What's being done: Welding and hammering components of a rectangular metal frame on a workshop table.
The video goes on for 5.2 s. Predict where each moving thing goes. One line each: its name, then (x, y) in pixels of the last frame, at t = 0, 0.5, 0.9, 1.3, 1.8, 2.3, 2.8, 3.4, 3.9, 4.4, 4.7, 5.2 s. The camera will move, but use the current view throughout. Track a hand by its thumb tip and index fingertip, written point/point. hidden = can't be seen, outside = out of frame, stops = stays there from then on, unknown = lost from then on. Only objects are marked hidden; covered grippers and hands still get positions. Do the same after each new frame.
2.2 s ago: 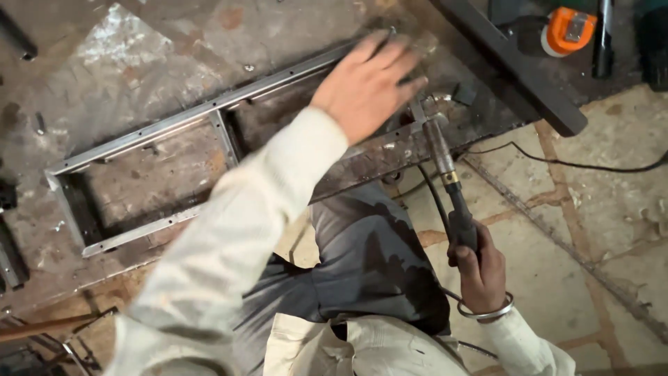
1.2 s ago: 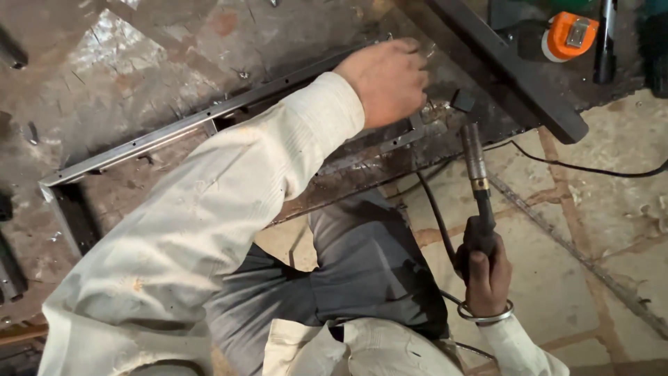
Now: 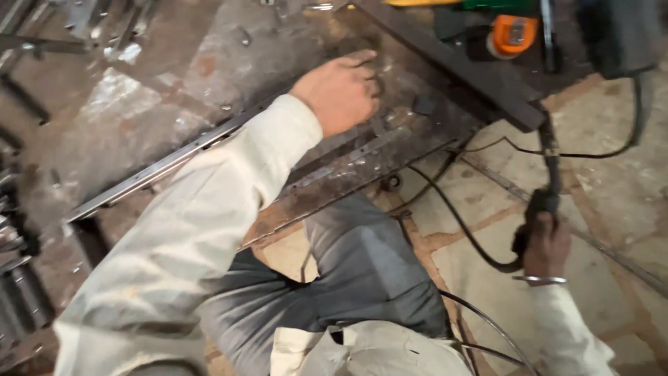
black MIG welding torch: (549, 194) (531, 202) (553, 160) (546, 164) (546, 164) (546, 164) (554, 174) (492, 250) (456, 231) (441, 224) (428, 227) (431, 215)
left hand: (361, 105)/(357, 106) (359, 109)/(359, 107) (369, 105)/(366, 108) (374, 109)/(370, 109) (373, 113)/(366, 114) (378, 106)/(369, 111) (375, 106)/(368, 111) (368, 101)/(358, 108) (366, 101)/(357, 106) (365, 101)/(357, 103) (374, 98)/(375, 97) (360, 107)/(355, 109)
right hand: (545, 211)/(534, 213) (523, 216)/(516, 219) (564, 172)/(563, 167) (406, 188)/(417, 158) (387, 167)/(391, 136) (450, 203)/(466, 187) (533, 196)/(542, 193) (503, 277)/(490, 264) (476, 259)/(460, 267) (462, 252)/(448, 259) (453, 254)/(440, 259) (451, 235)/(442, 244)

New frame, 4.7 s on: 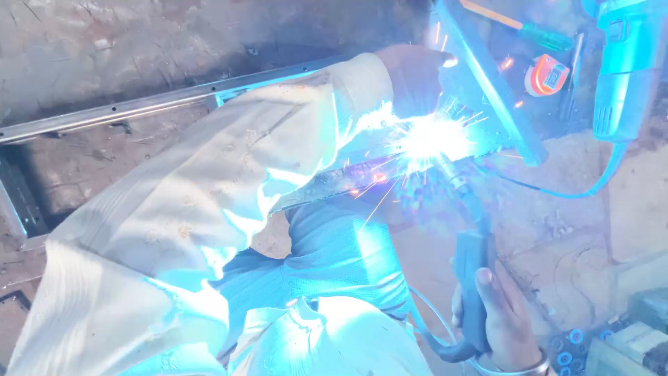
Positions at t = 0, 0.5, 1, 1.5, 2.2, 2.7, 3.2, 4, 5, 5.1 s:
black MIG welding torch: (475, 240) (475, 227) (499, 237) (424, 240) (426, 255) (402, 237) (342, 234) (249, 229) outside outside
left hand: (417, 94)/(415, 93) (403, 100)/(395, 101) (395, 61)/(426, 22) (96, 267)/(72, 254) (286, 242)/(269, 204) (281, 245)/(256, 212) (122, 294)/(63, 292) (71, 256)/(69, 257) (71, 252)/(68, 244) (69, 250)/(71, 243)
right hand: (488, 268)/(460, 267) (490, 250)/(465, 253) (505, 274)/(483, 252) (451, 263)/(451, 233) (451, 291)/(457, 266) (440, 260)/(444, 226) unknown

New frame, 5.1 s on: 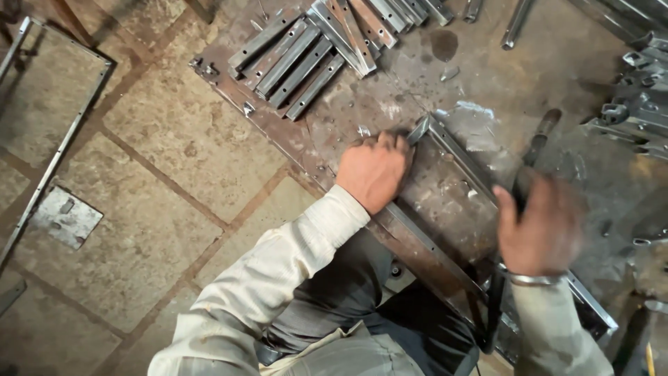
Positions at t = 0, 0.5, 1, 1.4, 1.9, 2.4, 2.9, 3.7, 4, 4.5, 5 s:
black MIG welding torch: (524, 183) (524, 183) (524, 183) (524, 183) (524, 198) (500, 222) (477, 216) (477, 214) (507, 220) (494, 254) (495, 259)
left hand: (399, 156)/(394, 149) (400, 156)/(394, 151) (399, 154)/(395, 146) (400, 151)/(395, 145) (400, 151)/(396, 146) (400, 152)/(397, 146) (400, 155)/(397, 146) (403, 155)/(400, 151) (396, 151)/(394, 147) (404, 120)/(390, 100) (392, 152)/(368, 110)
right hand: (490, 189)/(525, 169) (435, 151)/(430, 121) (440, 156)/(429, 117) (485, 177)/(531, 149) (506, 217)/(547, 201) (521, 244)/(506, 259) (501, 232)/(486, 237) (498, 230)/(485, 239) (520, 239)/(503, 248) (513, 273)/(501, 267) (507, 285)/(497, 285)

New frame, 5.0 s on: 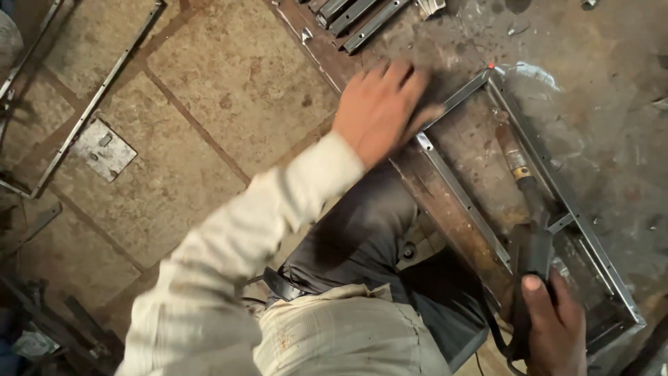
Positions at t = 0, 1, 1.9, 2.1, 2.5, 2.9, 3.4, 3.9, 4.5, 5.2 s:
black MIG welding torch: (535, 238) (503, 240) (489, 235) (482, 231) (470, 229) (453, 220) (472, 223) (530, 228) (526, 161) (494, 153)
left hand: (442, 121)/(425, 75) (420, 172)/(426, 123) (463, 92)/(468, 74) (465, 104)/(468, 76) (461, 105)/(463, 77) (474, 103)/(470, 81) (464, 95)/(464, 80) (467, 86)/(447, 59) (472, 275)/(483, 212) (475, 285)/(477, 208)
right hand: (531, 275)/(518, 276) (507, 277)/(497, 274) (507, 272)/(504, 268) (501, 263)/(497, 266) (498, 261)/(496, 258) (485, 256)/(480, 255) (493, 261)/(485, 259) (520, 267)/(506, 282) (514, 211)/(493, 218) (498, 207)/(482, 221)

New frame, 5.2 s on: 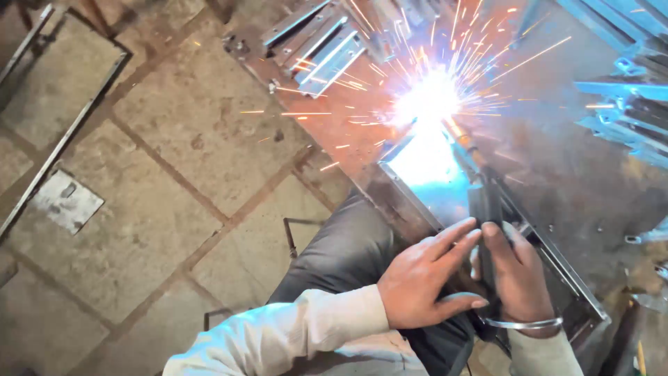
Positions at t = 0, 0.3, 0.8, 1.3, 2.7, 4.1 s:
black MIG welding torch: (484, 194) (489, 203) (467, 239) (468, 235) (499, 351) (516, 367)
left hand: (480, 307)/(471, 233) (476, 312)/(470, 239) (457, 327)/(459, 255) (460, 324)/(459, 252) (516, 273)/(501, 257) (469, 323)/(499, 283)
right hand: (488, 227)/(474, 241) (496, 241)/(481, 246) (479, 270)/(466, 269) (481, 269)/(465, 271) outside/(483, 366) outside

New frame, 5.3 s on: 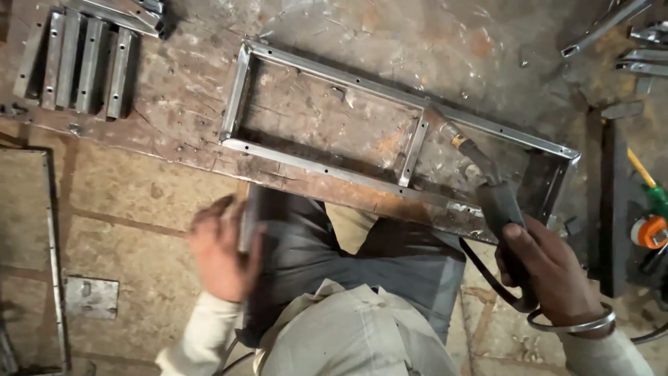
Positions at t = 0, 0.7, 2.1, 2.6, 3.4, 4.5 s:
black MIG welding torch: (497, 194) (494, 192) (500, 260) (506, 258) (513, 224) (525, 214)
left hand: (262, 227)/(245, 201) (226, 226)/(208, 206) (224, 213)/(207, 197) (222, 210)/(205, 194) (498, 317)/(497, 245) (526, 320)/(516, 242)
right hand: (513, 227)/(501, 243) (508, 222)/(495, 237) (519, 294)/(513, 305) (525, 297)/(517, 304) (525, 254)/(511, 263) (546, 253)/(518, 256)

